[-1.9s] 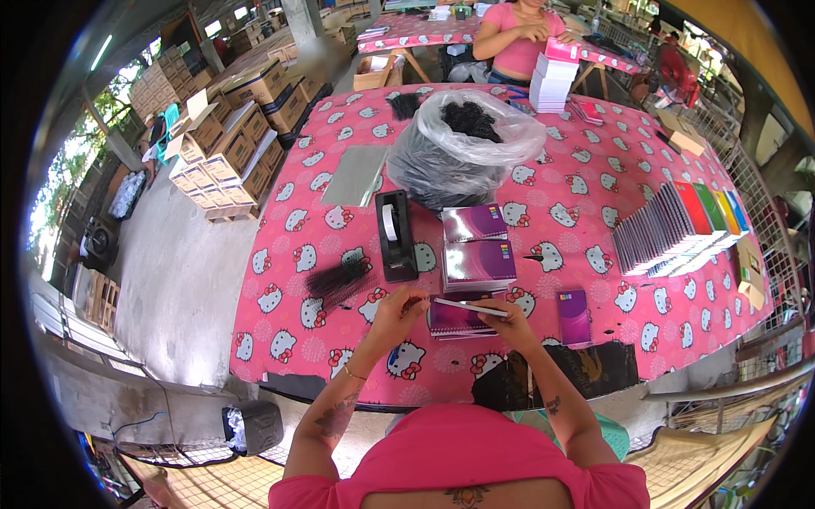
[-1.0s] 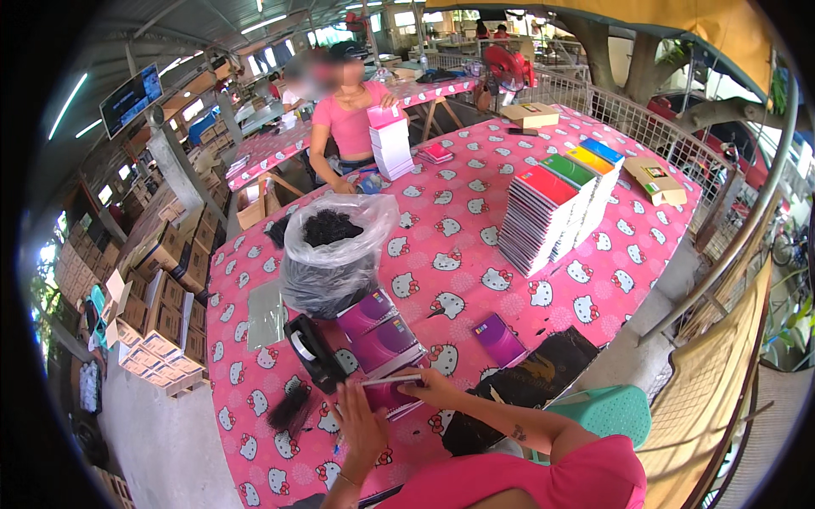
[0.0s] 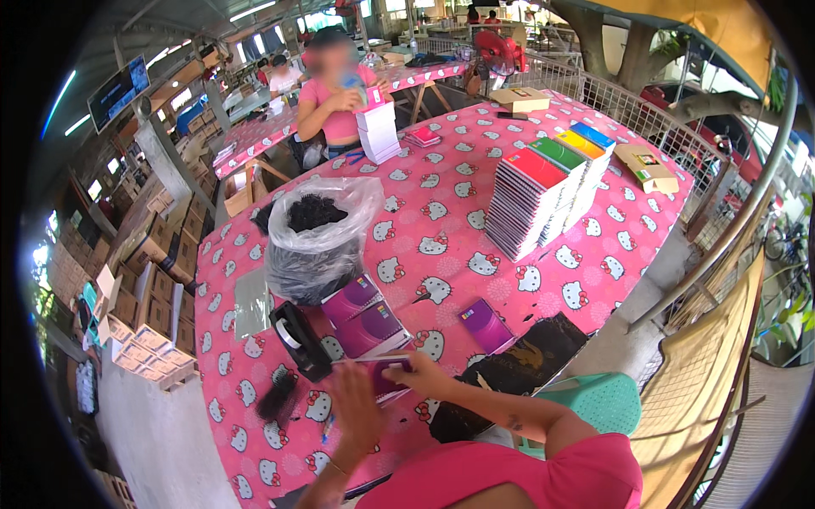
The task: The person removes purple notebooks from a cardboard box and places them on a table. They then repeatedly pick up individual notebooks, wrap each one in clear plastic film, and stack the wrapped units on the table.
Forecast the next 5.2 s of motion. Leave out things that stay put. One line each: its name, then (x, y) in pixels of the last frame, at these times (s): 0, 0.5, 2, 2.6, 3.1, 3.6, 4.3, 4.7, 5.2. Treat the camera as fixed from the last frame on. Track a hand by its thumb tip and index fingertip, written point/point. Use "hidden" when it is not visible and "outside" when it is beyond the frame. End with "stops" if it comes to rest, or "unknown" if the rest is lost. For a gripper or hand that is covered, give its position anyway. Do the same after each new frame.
purple notebook: (381, 373) (379, 371) (389, 371) (480, 326) stops
purple notebook: (369, 330) (369, 330) (369, 330) (371, 328) (389, 368) stops
black spiral coil: (357, 363) (355, 366) (375, 373) hidden hidden hidden hidden hidden hidden
black spiral coil: hidden hidden hidden hidden hidden (280, 395) (334, 393) (335, 390) (341, 386)
left hand: (385, 388)/(350, 361) (400, 391)/(363, 360) (396, 375)/(392, 365) (377, 349)/(376, 336) (370, 379)/(369, 365) (296, 396)/(289, 388) (345, 392)/(340, 384) (344, 389)/(341, 382) (356, 385)/(349, 378)
right hand: (385, 379)/(375, 367) (386, 379)/(373, 367) (409, 364)/(409, 358) (480, 355)/(477, 328) (404, 371)/(398, 354) (396, 373)/(387, 365) stops

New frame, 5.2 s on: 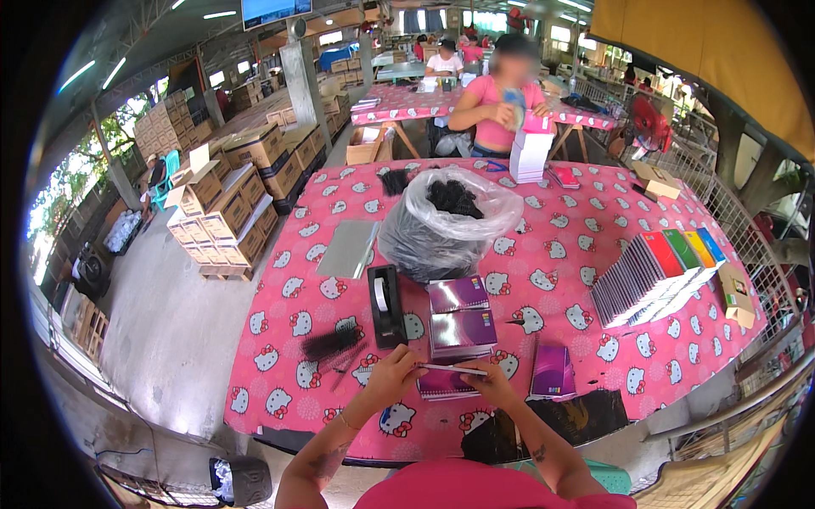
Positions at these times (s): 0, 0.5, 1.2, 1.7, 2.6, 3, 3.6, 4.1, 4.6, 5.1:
purple notebook: (452, 370) (452, 374) (454, 377) (462, 373) (452, 366) (447, 370) (440, 367) (459, 372) (463, 371) (543, 364)
black spiral coil: (410, 365) (420, 361) (425, 360) (439, 353) (438, 355) (435, 361) (438, 359) (450, 366) (453, 366) hidden
left hand: (425, 371)/(422, 361) (438, 375)/(426, 350) (443, 381)/(422, 344) (451, 382)/(434, 339) (473, 381)/(458, 335) (449, 378)/(453, 354) (465, 393)/(461, 364) (461, 376)/(463, 364) (463, 379)/(464, 368) (469, 349)/(472, 335)
right hand: (462, 378)/(456, 367) (461, 379)/(457, 365) (462, 381)/(460, 367) (466, 370)/(461, 356) (460, 375)/(453, 352) (451, 375)/(447, 363) (454, 376)/(449, 364) (468, 378)/(467, 363) (475, 374)/(477, 368) (541, 368)/(553, 348)

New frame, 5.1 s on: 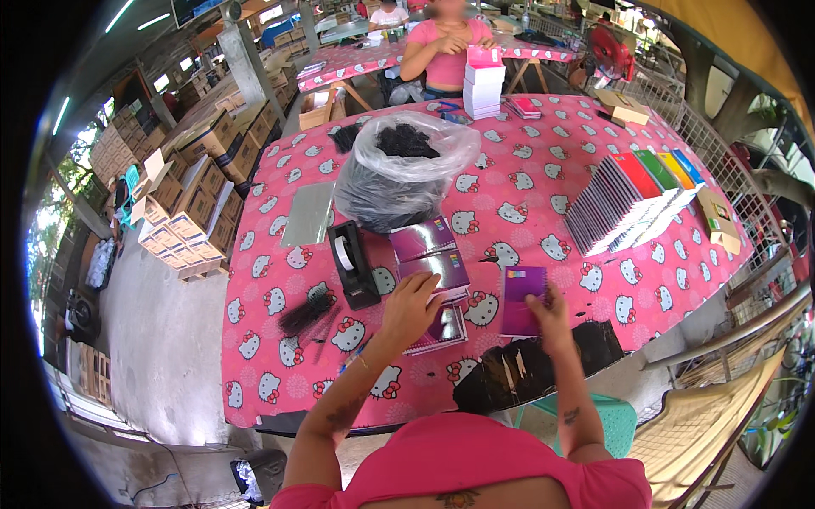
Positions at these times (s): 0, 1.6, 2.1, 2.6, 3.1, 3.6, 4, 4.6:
purple notebook: (433, 274) (433, 323) (433, 318) (432, 317) (435, 316) (425, 317) (421, 323) (427, 320)
black spiral coil: hidden (373, 332) (381, 317) (386, 313) (408, 305) (413, 304) (413, 313) (420, 313)
left hand: (441, 294)/(442, 279) (378, 329)/(374, 318) (391, 323)/(390, 313) (406, 322)/(396, 295) (423, 341)/(403, 301) (429, 333)/(409, 287) (442, 335)/(416, 288) (450, 342)/(442, 307)
right hand: (522, 306)/(532, 282) (442, 330)/(436, 318) (442, 326)/(435, 315) (440, 325)/(433, 313) (439, 319)/(434, 304) (430, 321)/(423, 309) (428, 330)/(421, 318) (437, 329)/(429, 314)

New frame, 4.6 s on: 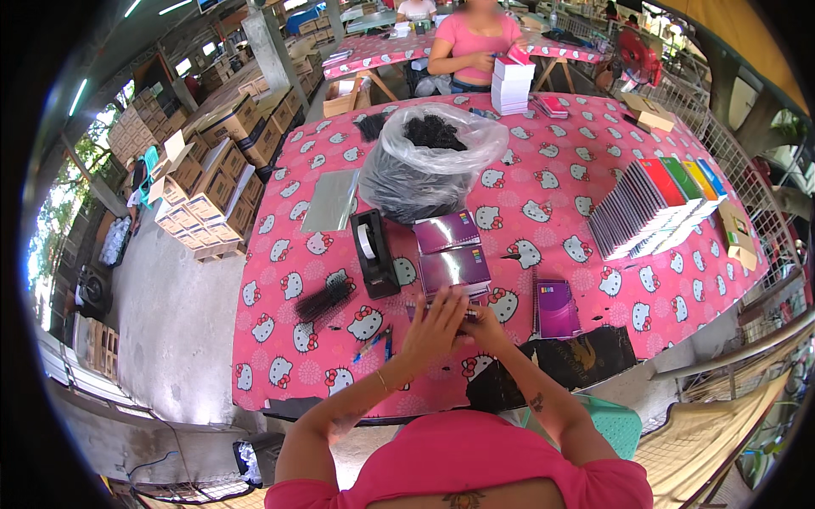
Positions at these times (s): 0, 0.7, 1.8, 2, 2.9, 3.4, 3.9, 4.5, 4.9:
purple notebook: (446, 314) (458, 312) (552, 304) stops
black spiral coil: hidden hidden hidden hidden (365, 306) (401, 318) (414, 311) (423, 301) (445, 300)
left hand: (468, 338)/(462, 302) (462, 321)/(463, 311) (450, 343)/(455, 329) (452, 327)/(461, 309) (378, 314)/(379, 303) (410, 321)/(407, 312) (423, 319)/(419, 308) (445, 320)/(423, 279) (453, 329)/(442, 285)
right hand: (455, 323)/(448, 308) (482, 319)/(477, 312) (527, 339)/(540, 305) (481, 334)/(488, 300) (463, 322)/(458, 312) (464, 321)/(459, 311) (465, 322)/(459, 311) (463, 316)/(460, 303) (462, 316)/(460, 301)

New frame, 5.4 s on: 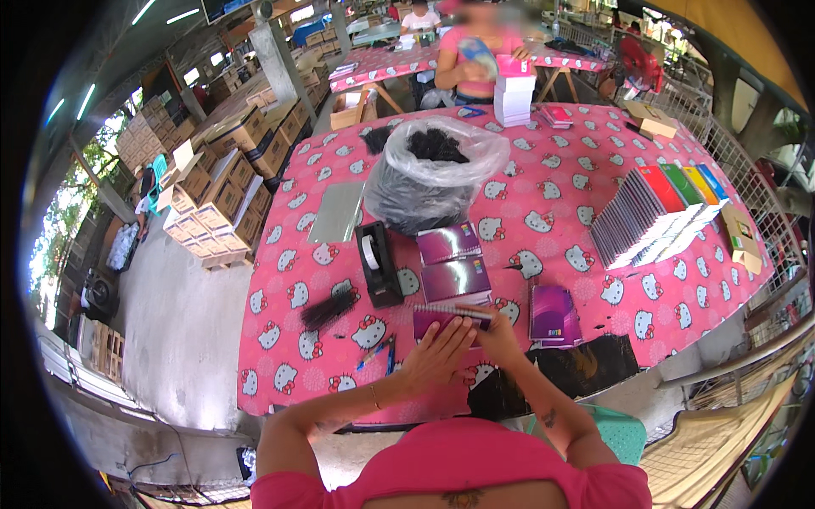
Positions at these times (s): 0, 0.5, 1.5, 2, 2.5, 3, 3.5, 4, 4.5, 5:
purple notebook: (452, 323) (449, 326) (464, 322) (550, 308) (556, 315) stops
purple notebook: (456, 279) (456, 279) (456, 279) (457, 278) (459, 283) (461, 287) (460, 324) stops
black spiral coil: hidden hidden hidden hidden hidden hidden (329, 310) (347, 310) (408, 325) (415, 316)
left hand: (469, 346)/(462, 305) (471, 349)/(467, 317) (470, 332)/(471, 319) (463, 303)/(470, 285) (456, 306)/(462, 291) (450, 304)/(457, 288) (347, 314)/(343, 306) (361, 316)/(359, 308) (417, 327)/(418, 320) (426, 321)/(422, 315)
right hand: (462, 325)/(457, 307) (463, 330)/(457, 314) (486, 320)/(489, 316) (553, 310)/(567, 289) (459, 350)/(461, 325) (472, 324)/(491, 295) (469, 330)/(469, 319) stops

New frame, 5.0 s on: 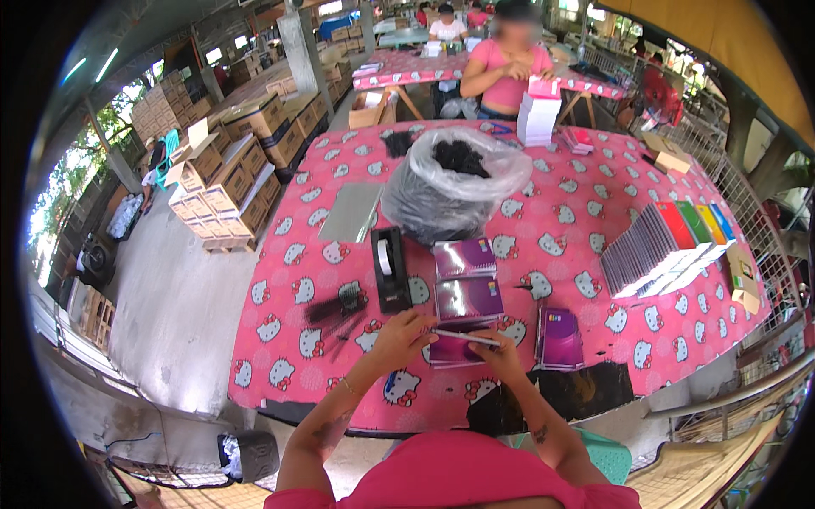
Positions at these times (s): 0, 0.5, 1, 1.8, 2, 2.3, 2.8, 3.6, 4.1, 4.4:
purple notebook: (465, 338) (475, 339) (468, 340) (464, 337) (463, 337) (459, 337) (458, 336) (466, 338) (477, 337) (539, 332)
black spiral coil: (423, 327) (442, 322) (443, 323) (452, 323) (454, 325) (448, 329) (446, 328) (457, 332) (473, 330) hidden
left hand: (434, 333)/(430, 326) (444, 349)/(441, 316) (457, 345)/(439, 304) (478, 349)/(466, 302) (481, 363)/(473, 318) (472, 364)/(467, 328) (473, 361)/(466, 322) (473, 344)/(474, 335) (480, 350)/(486, 340) (482, 321)/(488, 305)
right hand: (471, 346)/(469, 336) (478, 343)/(478, 332) (472, 342)/(473, 332) (471, 338)/(473, 321) (471, 342)/(473, 322) (464, 343)/(463, 331) (464, 344)/(459, 328) (490, 346)/(487, 337) (495, 340)/(497, 334) (531, 349)/(534, 320)

